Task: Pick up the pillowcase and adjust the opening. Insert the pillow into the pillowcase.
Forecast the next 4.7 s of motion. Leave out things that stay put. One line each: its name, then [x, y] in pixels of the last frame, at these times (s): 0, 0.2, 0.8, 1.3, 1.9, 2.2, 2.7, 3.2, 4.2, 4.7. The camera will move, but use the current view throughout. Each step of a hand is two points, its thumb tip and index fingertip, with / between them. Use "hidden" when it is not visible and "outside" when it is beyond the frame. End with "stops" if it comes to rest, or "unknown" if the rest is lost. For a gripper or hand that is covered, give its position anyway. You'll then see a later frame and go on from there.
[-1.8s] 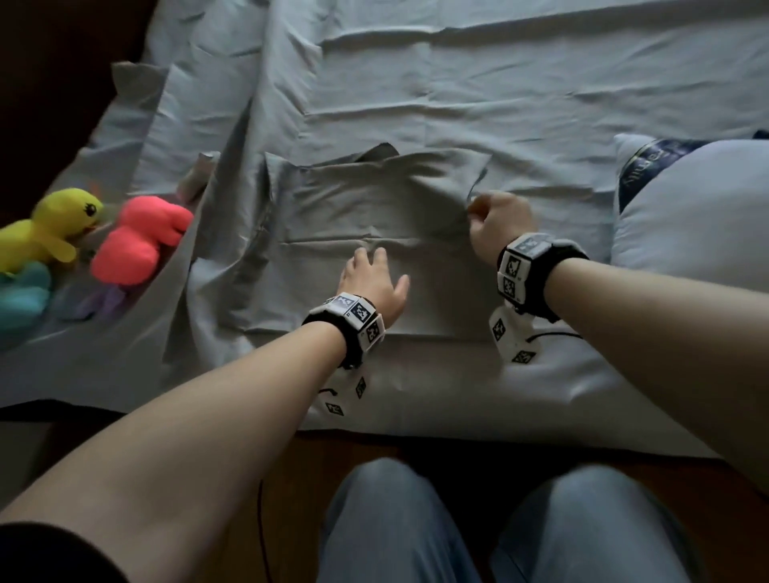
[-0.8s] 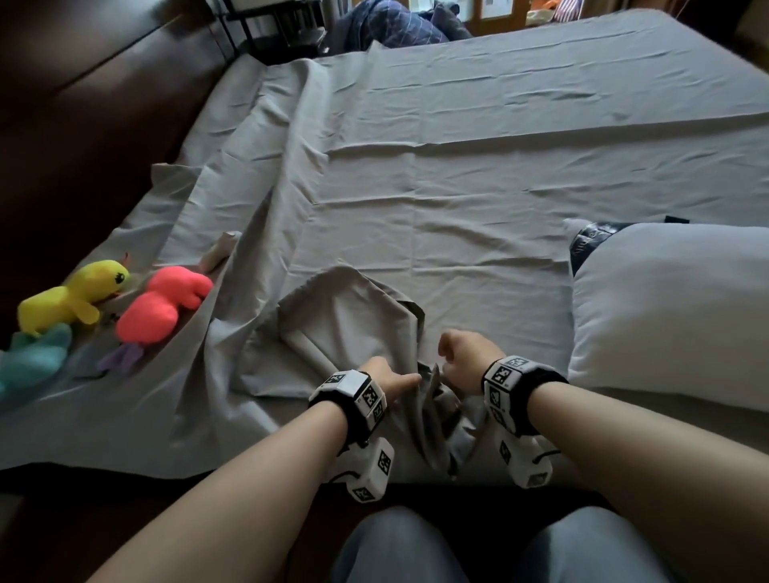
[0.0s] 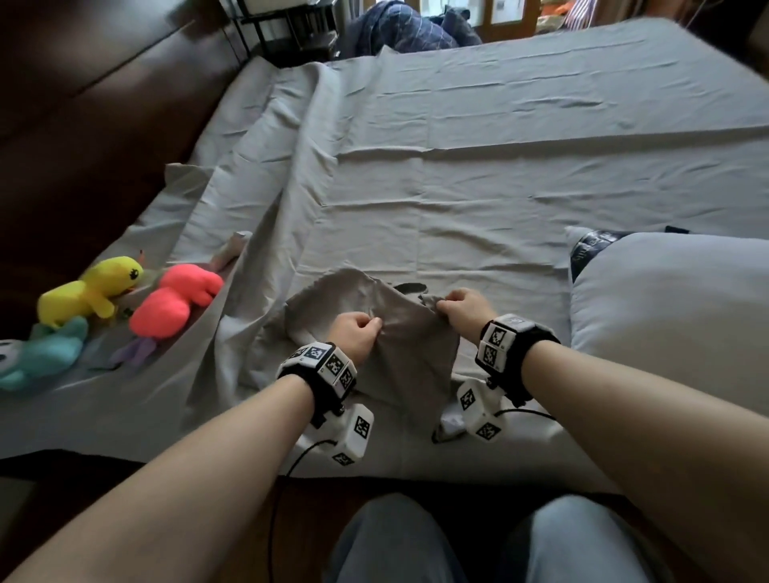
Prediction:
gray pillowcase: [379, 346] [391, 340] [381, 320] [372, 302] [333, 325] [431, 335] [392, 360] [415, 275] [382, 302] [364, 300]
white pillow: [685, 313] [685, 313] [685, 313] [685, 313] [685, 313] [685, 313] [685, 313] [685, 313] outside outside
right hand: [437, 307]/[437, 312] [441, 288]/[449, 297] unknown

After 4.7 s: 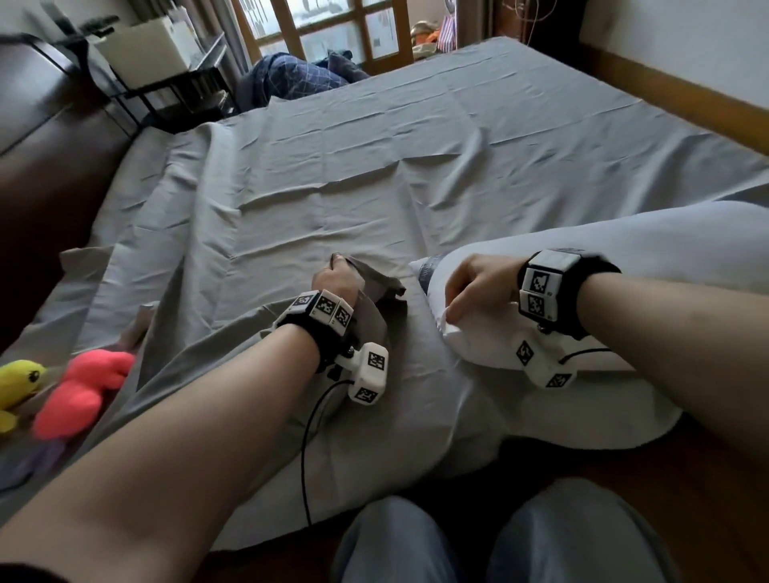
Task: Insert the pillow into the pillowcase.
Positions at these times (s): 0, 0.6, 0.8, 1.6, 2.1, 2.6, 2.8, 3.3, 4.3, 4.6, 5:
gray pillowcase: [258, 343] [252, 346] [256, 343] [222, 352] [237, 349] [244, 361] [237, 363] [238, 366] [256, 363] [257, 357] [277, 344]
white pillow: [637, 258] [576, 287] [552, 279] [553, 347] [521, 328] [504, 282] [526, 289] [520, 292] [544, 296] [544, 293] [549, 289]
left hand: [334, 253]/[339, 270] [355, 291]/[364, 300] [328, 263]/[335, 283] [308, 253]/[325, 280] [364, 279]/[377, 289] [369, 344]/[359, 336] [356, 360]/[338, 341] [360, 390]/[335, 361] [390, 354]/[359, 333] [384, 340]/[369, 356] [426, 313]/[423, 313]
right hand: [445, 319]/[451, 318] [440, 320]/[442, 285] [418, 333]/[442, 276] [437, 310]/[439, 305] [398, 258]/[401, 258] [379, 313]/[384, 299] [392, 384]/[386, 340] [390, 338]/[393, 335] [411, 375]/[404, 320] [422, 369]/[419, 332] [414, 351]/[419, 339]

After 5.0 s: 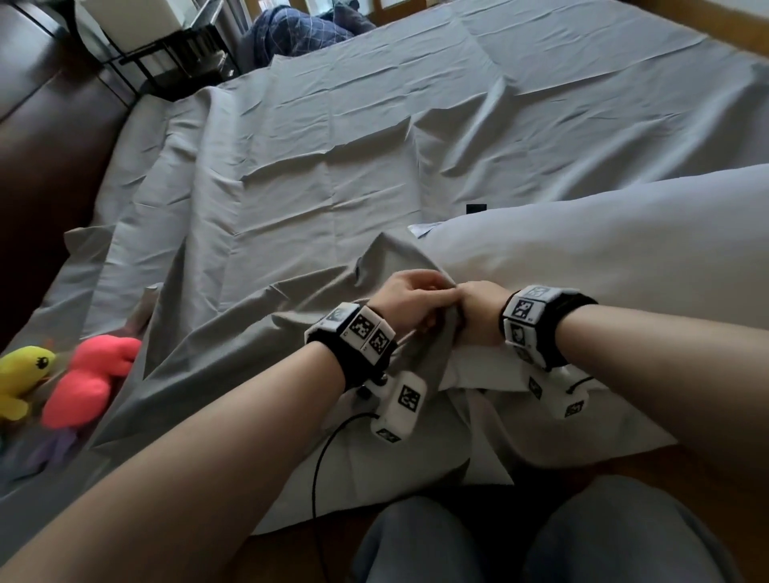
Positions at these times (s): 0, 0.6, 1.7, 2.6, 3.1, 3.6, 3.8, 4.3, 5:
gray pillowcase: [282, 337] [353, 342] [328, 294] [299, 345] [346, 352] [357, 345] [348, 317] [316, 237] [305, 297]
white pillow: [613, 270] [600, 305] [639, 256] [618, 280] [589, 298] [569, 301] [576, 262] [594, 256] [535, 288]
left hand: [452, 298]/[450, 298] [430, 221]/[407, 249] [460, 333]/[422, 337] [465, 389]/[455, 401] [426, 232]/[405, 256] [433, 228]/[431, 234] [425, 159]/[427, 166] [414, 309]/[406, 311] [340, 352]/[338, 358]
right hand: [439, 340]/[443, 325] [466, 246]/[475, 224] [478, 319]/[496, 295] [470, 356]/[474, 354] [469, 247]/[472, 216] [471, 225]/[475, 221] [464, 155]/[467, 157] [430, 300]/[427, 293] [423, 332]/[437, 296]

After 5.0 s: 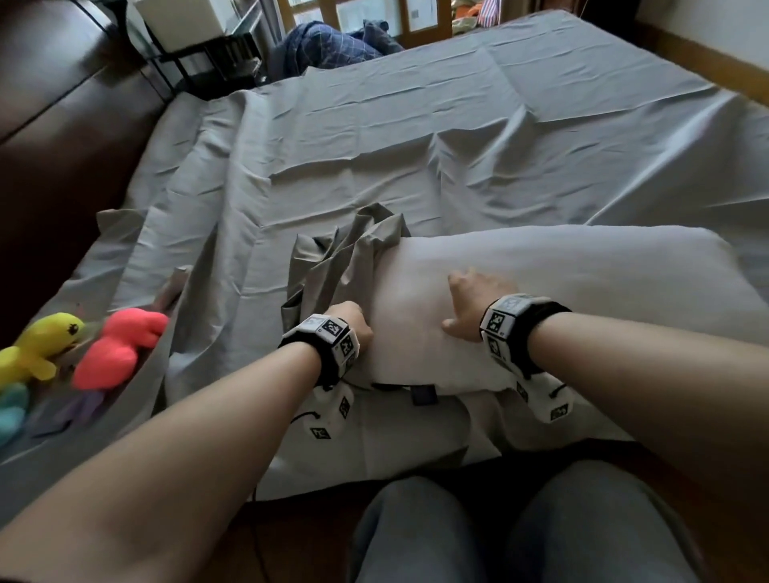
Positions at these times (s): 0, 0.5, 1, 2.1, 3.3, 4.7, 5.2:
gray pillowcase: [336, 282] [362, 284] [380, 254] [363, 294] [386, 329] [357, 356] [365, 352]
white pillow: [547, 288] [551, 331] [583, 321] [557, 301] [535, 348] [511, 316] [497, 322]
left hand: [364, 335]/[361, 341] [450, 302]/[418, 322] [454, 268]/[453, 275] [438, 361]/[433, 364] [471, 221]/[470, 227] [447, 265]/[423, 290] [444, 254]/[440, 267]
right hand: [443, 321]/[457, 291] [495, 277]/[509, 255] [627, 252]/[660, 260] [497, 340]/[492, 323] [481, 236]/[478, 244] [563, 287]/[601, 268] [500, 263]/[516, 256]

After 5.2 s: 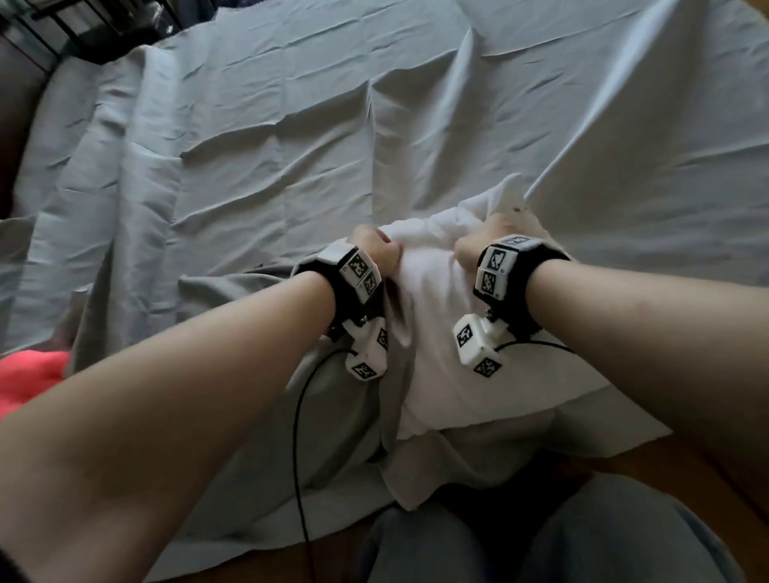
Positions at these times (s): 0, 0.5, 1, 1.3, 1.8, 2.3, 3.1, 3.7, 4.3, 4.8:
gray pillowcase: [306, 379] [295, 372] [188, 268] [152, 375] [125, 369] [176, 343] [222, 347] [240, 390] [304, 403] [310, 414]
white pillow: [463, 319] [458, 318] [431, 201] [441, 299] [419, 375] [420, 352] [462, 347] [460, 345] [472, 337] [481, 345]
left hand: [389, 241]/[387, 257] [360, 220]/[370, 226] [369, 296]/[372, 306] [389, 422]/[375, 456] [284, 363]/[266, 369] [252, 360]/[246, 360] [407, 417]/[352, 430] [415, 431]/[420, 447] [371, 286]/[358, 285] [431, 256]/[417, 273]
right hand: [458, 246]/[478, 231] [468, 215]/[471, 214] [512, 240]/[507, 231] [532, 384]/[541, 385] [475, 394]/[509, 411] [504, 290]/[532, 291] [530, 280]/[585, 272] [505, 308]/[558, 273] [479, 254]/[532, 241] [478, 274]/[495, 252]

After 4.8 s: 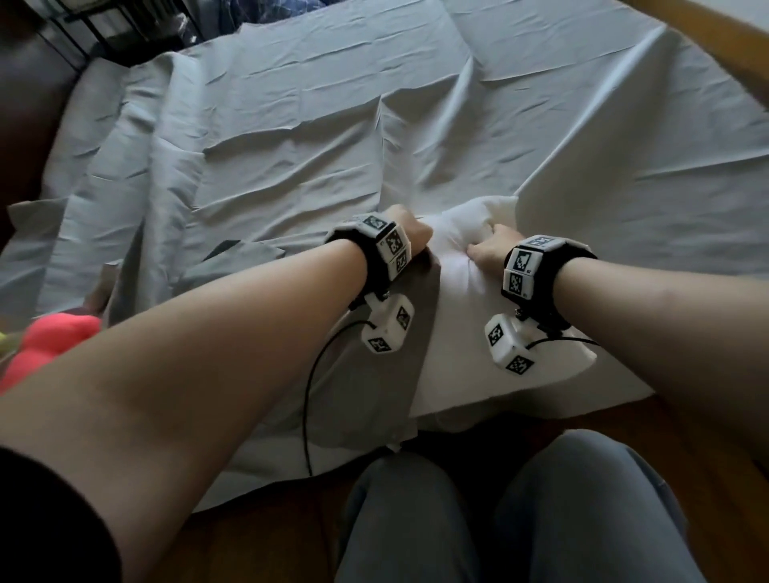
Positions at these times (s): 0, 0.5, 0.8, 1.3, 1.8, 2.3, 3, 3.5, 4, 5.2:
gray pillowcase: [324, 361] [295, 373] [296, 387] [290, 290] [285, 328] [298, 355] [321, 367] [293, 305] [344, 363] [343, 367]
white pillow: [469, 313] [468, 320] [471, 321] [473, 325] [490, 316] [506, 300] [491, 331] [481, 284] [507, 334] [506, 314]
left hand: [431, 233]/[418, 249] [426, 349]/[389, 355] [409, 327]/[406, 339] [409, 364]/[378, 351] [338, 369]/[341, 362] [294, 279]/[295, 281] [338, 283]/[306, 246] [443, 263]/[392, 260] [498, 217]/[494, 225] [429, 214]/[400, 234]
right hand: [468, 251]/[484, 236] [482, 243]/[511, 243] [498, 264]/[516, 270] [498, 310]/[542, 261] [424, 414]/[409, 296] [406, 291]/[397, 284] [415, 204]/[421, 186] [493, 242]/[538, 221] [481, 260]/[488, 256] [514, 208]/[521, 233]

